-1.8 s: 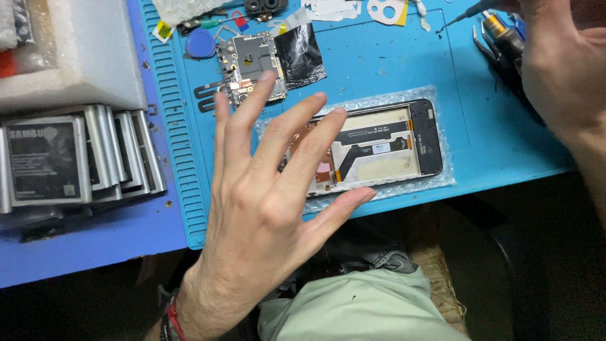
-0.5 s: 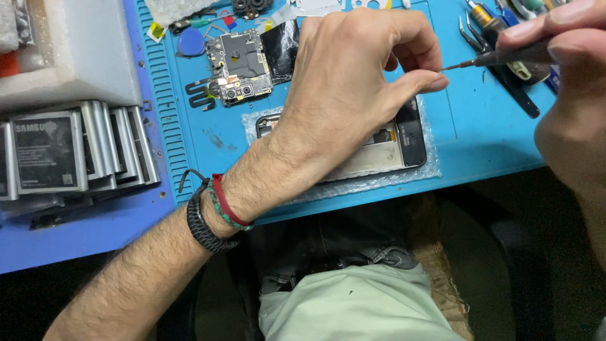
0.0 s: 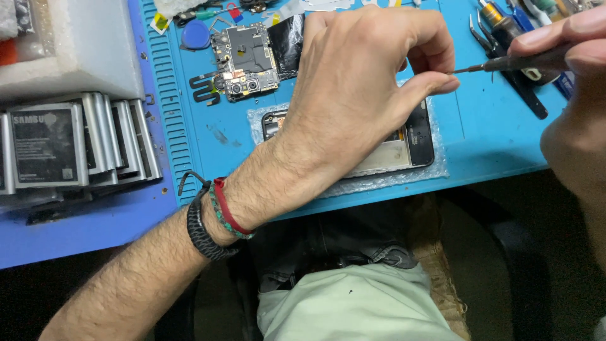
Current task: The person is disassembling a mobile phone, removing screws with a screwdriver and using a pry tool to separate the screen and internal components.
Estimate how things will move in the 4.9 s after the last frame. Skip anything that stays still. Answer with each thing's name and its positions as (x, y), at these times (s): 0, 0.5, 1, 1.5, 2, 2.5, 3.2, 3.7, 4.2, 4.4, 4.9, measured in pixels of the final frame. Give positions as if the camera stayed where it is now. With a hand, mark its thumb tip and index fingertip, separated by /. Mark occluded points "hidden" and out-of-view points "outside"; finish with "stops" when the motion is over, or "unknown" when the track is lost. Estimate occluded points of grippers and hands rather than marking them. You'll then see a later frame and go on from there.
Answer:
black precision screwdriver: (530, 62) (527, 61) (518, 90) (506, 161) (504, 174) (494, 160) (496, 176) (526, 172) (502, 175) (523, 173) (495, 167)
left hand: (454, 81)/(440, 74) (448, 81)/(433, 75) (446, 113)/(432, 107) (346, 186)/(301, 107) (365, 175)/(333, 94) (363, 178)/(339, 100) stops
right hand: (592, 47)/(562, 52) (585, 38)/(541, 64) (556, 86)/(524, 64) (505, 151)/(496, 137) (503, 184)/(506, 152) (515, 182)/(485, 149) (475, 187)/(485, 160) (501, 173)/(482, 150) (483, 193)/(488, 155) (504, 175)/(489, 149) (487, 173)/(476, 140)

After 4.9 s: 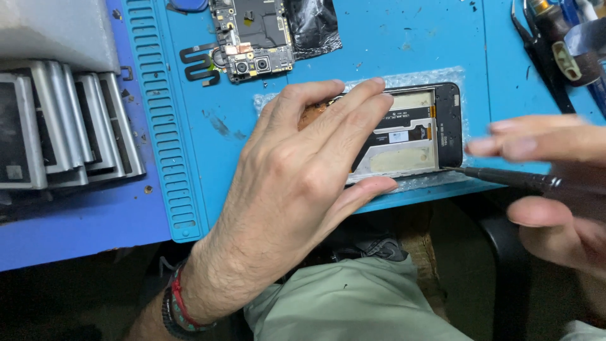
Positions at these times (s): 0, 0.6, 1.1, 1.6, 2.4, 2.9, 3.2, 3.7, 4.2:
black precision screwdriver: (535, 181) (540, 187) outside outside outside outside outside outside (602, 20)
left hand: (393, 190)/(381, 101) (397, 189)/(382, 99) (403, 193)/(391, 101) (399, 194)/(387, 102) (439, 145)/(435, 87) (439, 66)/(437, 46) (449, 9)/(469, 16) outside/(467, 21) outside
right hand: (524, 187)/(515, 150) (499, 177)/(509, 163) (580, 20)/outside (555, 16)/(545, 0) outside outside outside outside outside

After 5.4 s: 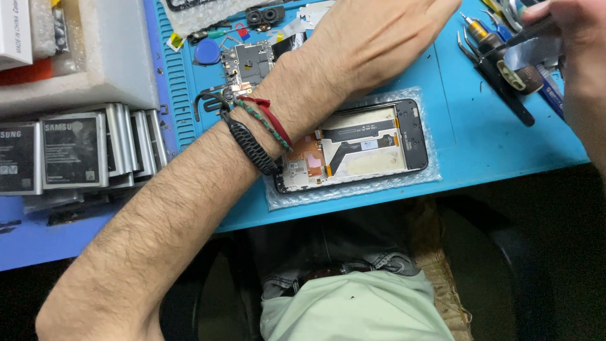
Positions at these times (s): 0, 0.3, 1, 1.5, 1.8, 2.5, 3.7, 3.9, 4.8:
black precision screwdriver: (530, 33) (529, 36) (482, 117) (482, 101) (501, 57) (478, 64) (480, 88) (475, 77) (475, 83)
right hand: (565, 19)/(530, 18) (567, 19)/(531, 18) (502, 104)/(494, 94) (501, 93)/(488, 113) (452, 54)/(459, 74) (493, 47)/(468, 53) (491, 80)/(470, 87) (479, 87)/(468, 56) (473, 92)/(460, 73)

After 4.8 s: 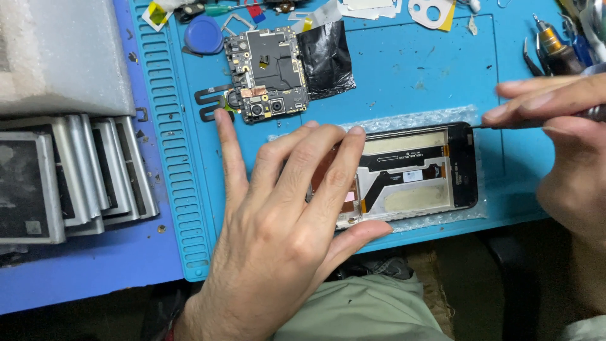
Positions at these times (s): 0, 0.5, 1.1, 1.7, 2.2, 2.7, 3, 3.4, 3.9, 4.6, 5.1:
black precision screwdriver: (544, 120) (543, 117) (569, 113) (605, 91) (602, 109) (592, 95) outside (588, 94) (568, 99) (557, 118) (559, 114)
left hand: (393, 234)/(356, 133) (392, 233)/(355, 134) (394, 233)/(357, 134) (474, 184)/(451, 146) (498, 34)/(495, 63) (451, 85)/(455, 76) (494, 121)/(496, 134) (514, 144)/(508, 156) (483, 148)/(484, 149) (411, 148)/(461, 134) (392, 152)/(462, 129)
right hand: (540, 132)/(524, 105) (555, 137)/(540, 66) (553, 110)/(523, 101) outside outside outside/(588, 72) outside/(588, 66) outside/(581, 61) outside/(556, 64) (559, 105)/(533, 114) (544, 102)/(542, 89)

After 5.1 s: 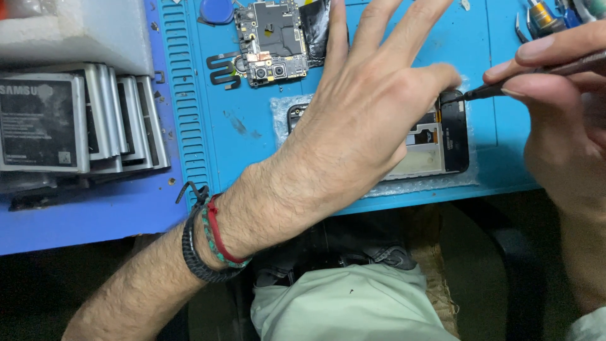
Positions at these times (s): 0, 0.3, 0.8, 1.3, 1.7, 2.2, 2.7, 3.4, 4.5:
black precision screwdriver: (544, 74) (523, 72) hidden hidden hidden hidden outside hidden (557, 49)
left hand: (386, 114)/(450, 87) (400, 120)/(399, 70) (372, 186)/(328, 96) (373, 190)/(333, 97) (369, 189)/(332, 100) (371, 185)/(332, 96) (371, 182)/(336, 94) (374, 181)/(310, 63) (370, 190)/(318, 77)
right hand: (529, 62)/(529, 52) (543, 69)/(527, 79) (528, 71)/outside (472, 87)/outside (518, 78)/outside (476, 83)/outside (499, 64)/(528, 54) (483, 56)/(585, 31) (542, 76)/(525, 92)

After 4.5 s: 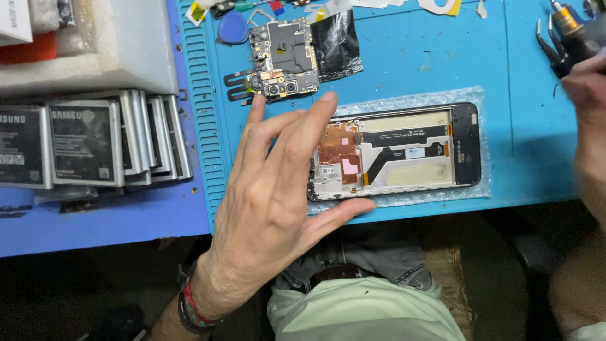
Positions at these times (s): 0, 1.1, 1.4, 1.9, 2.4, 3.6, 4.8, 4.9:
black precision screwdriver: (578, 66) (499, 85) (501, 84) (501, 91) (500, 96) stops
left hand: (379, 204)/(325, 102) (381, 197)/(326, 109) (383, 193)/(327, 110) (382, 193)/(324, 108) (378, 211)/(318, 107) (375, 208)/(310, 104) (360, 209)/(327, 120) (359, 208)/(327, 120)
right hand: (572, 82)/(553, 97) (542, 109)/(552, 93) (546, 114)/(555, 93) unknown

